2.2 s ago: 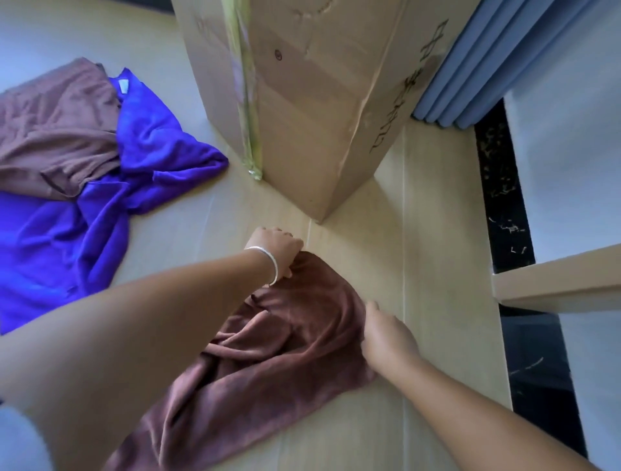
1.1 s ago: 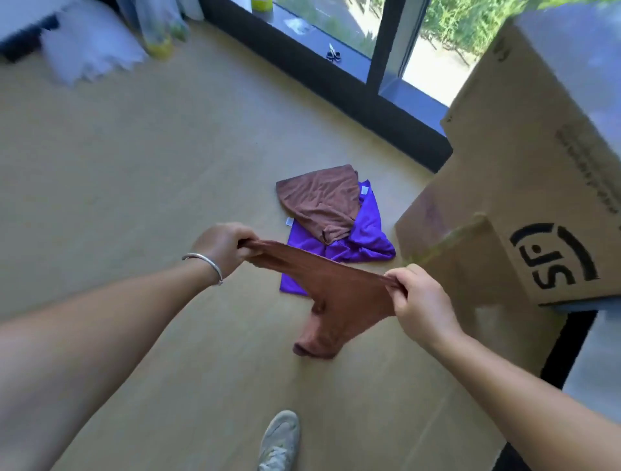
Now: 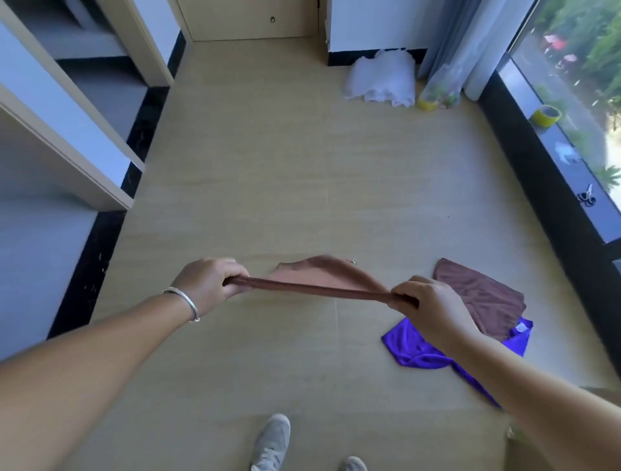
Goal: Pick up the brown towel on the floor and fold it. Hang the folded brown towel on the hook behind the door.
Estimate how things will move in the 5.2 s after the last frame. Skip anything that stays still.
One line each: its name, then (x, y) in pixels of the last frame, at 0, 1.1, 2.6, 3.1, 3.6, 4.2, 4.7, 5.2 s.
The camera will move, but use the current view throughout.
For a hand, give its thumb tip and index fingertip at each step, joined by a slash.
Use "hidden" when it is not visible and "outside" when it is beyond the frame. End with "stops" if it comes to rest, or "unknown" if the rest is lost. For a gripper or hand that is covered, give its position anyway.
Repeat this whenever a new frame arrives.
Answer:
brown towel: (320, 277) (313, 359) (315, 318) (314, 306) (296, 318) hidden hidden hidden
left hand: (248, 283)/(247, 282) (275, 312)/(276, 312) (280, 346)/(281, 342) (277, 330)/(280, 328) (241, 289)/(244, 293) unknown
right hand: (391, 301)/(390, 300) (350, 315)/(349, 310) (332, 363)/(338, 359) (344, 325)/(348, 327) (370, 309)/(352, 306) unknown

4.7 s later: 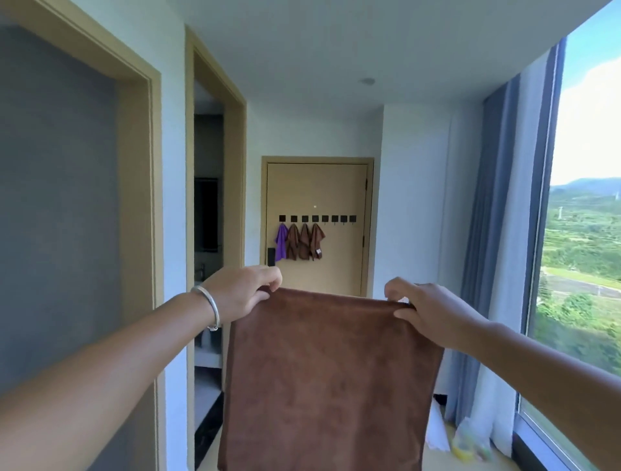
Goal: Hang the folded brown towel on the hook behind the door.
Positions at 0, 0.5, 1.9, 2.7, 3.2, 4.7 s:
brown towel: (330, 384) (308, 333) (300, 262) (319, 253) (321, 247) (324, 232)
left hand: (270, 293)/(271, 293) (263, 272)/(272, 279) (283, 238)/(285, 240) (298, 235)/(305, 236) (312, 232)/(312, 231) (317, 222)/(321, 219)
right hand: (395, 308)/(389, 303) (365, 283)/(350, 288) (323, 242)/(321, 243) (334, 235)/(328, 236) (334, 232)/(331, 231) (331, 220)/(327, 217)

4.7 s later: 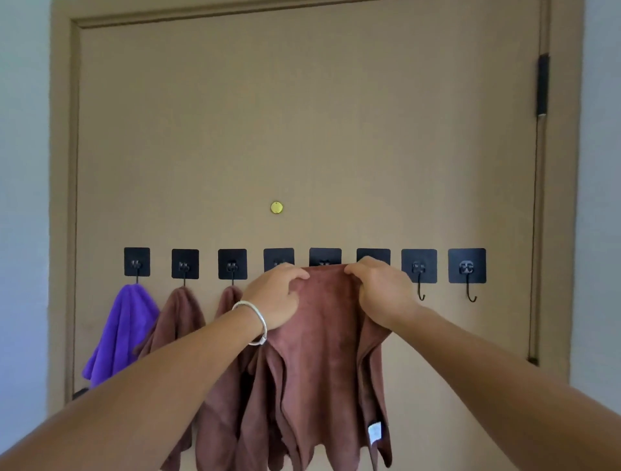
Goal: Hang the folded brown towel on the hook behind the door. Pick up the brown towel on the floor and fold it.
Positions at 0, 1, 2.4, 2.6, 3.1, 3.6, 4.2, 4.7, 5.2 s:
brown towel: (325, 364) (324, 359) (315, 339) (315, 339) hidden hidden hidden hidden hidden
left hand: (289, 289)/(310, 274) (310, 344)/(316, 333) (502, 361)/(508, 314) (573, 395)/(580, 333) unknown
right hand: (364, 278)/(342, 264) (339, 338)/(329, 322) (550, 383)/(561, 349) outside unknown

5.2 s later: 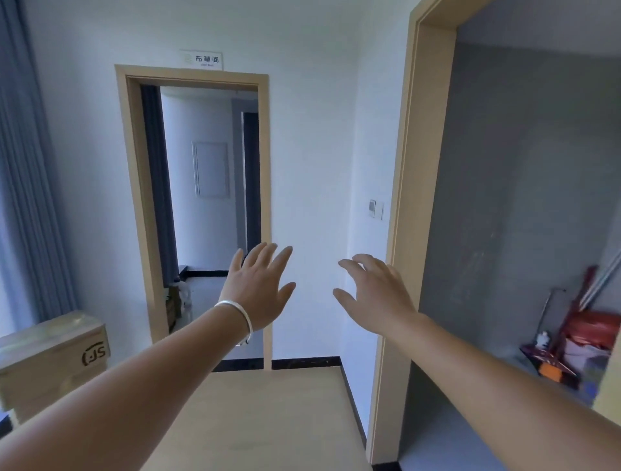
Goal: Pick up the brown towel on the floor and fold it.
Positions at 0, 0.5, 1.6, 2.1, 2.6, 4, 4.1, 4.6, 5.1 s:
left hand: (294, 279)/(288, 242) (298, 247)/(294, 224) (287, 215)/(283, 204) (232, 227)/(225, 217) (170, 255)/(156, 247) (23, 461)/outside outside outside outside
right hand: (336, 285)/(341, 258) (324, 249)/(327, 234) (301, 219)/(303, 211) (246, 230)/(243, 223) (188, 252)/(180, 247) (21, 435)/outside (17, 458)/outside outside outside

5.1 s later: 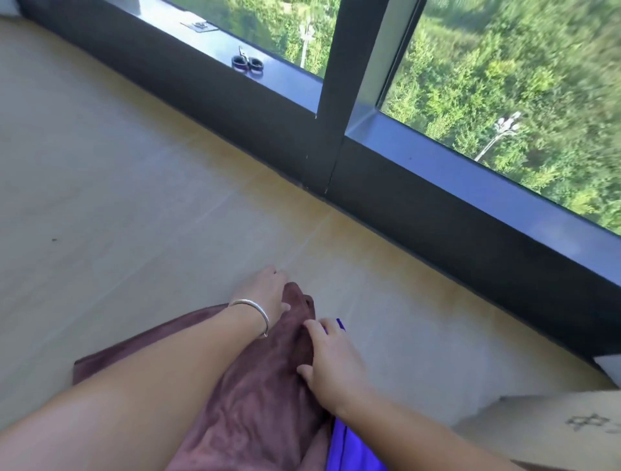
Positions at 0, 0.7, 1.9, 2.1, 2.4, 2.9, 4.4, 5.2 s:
brown towel: (254, 393) (239, 404) hidden hidden hidden hidden outside outside
left hand: (288, 302)/(284, 283) (260, 281)/(259, 278) unknown
right hand: (299, 364)/(303, 324) (290, 354)/(300, 355) unknown

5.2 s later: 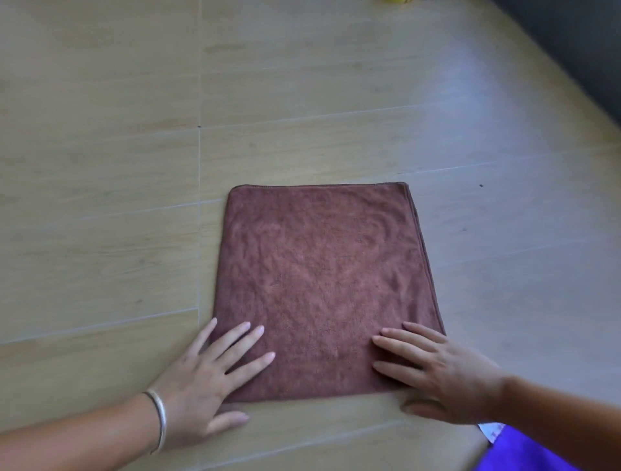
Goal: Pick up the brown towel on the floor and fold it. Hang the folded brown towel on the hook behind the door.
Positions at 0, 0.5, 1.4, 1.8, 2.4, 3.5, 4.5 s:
brown towel: (322, 289) (322, 253) hidden hidden hidden hidden hidden
left hand: (248, 414)/(266, 352) (223, 353)/(240, 339) unknown
right hand: (402, 403)/(377, 360) (424, 324)/(421, 324) unknown

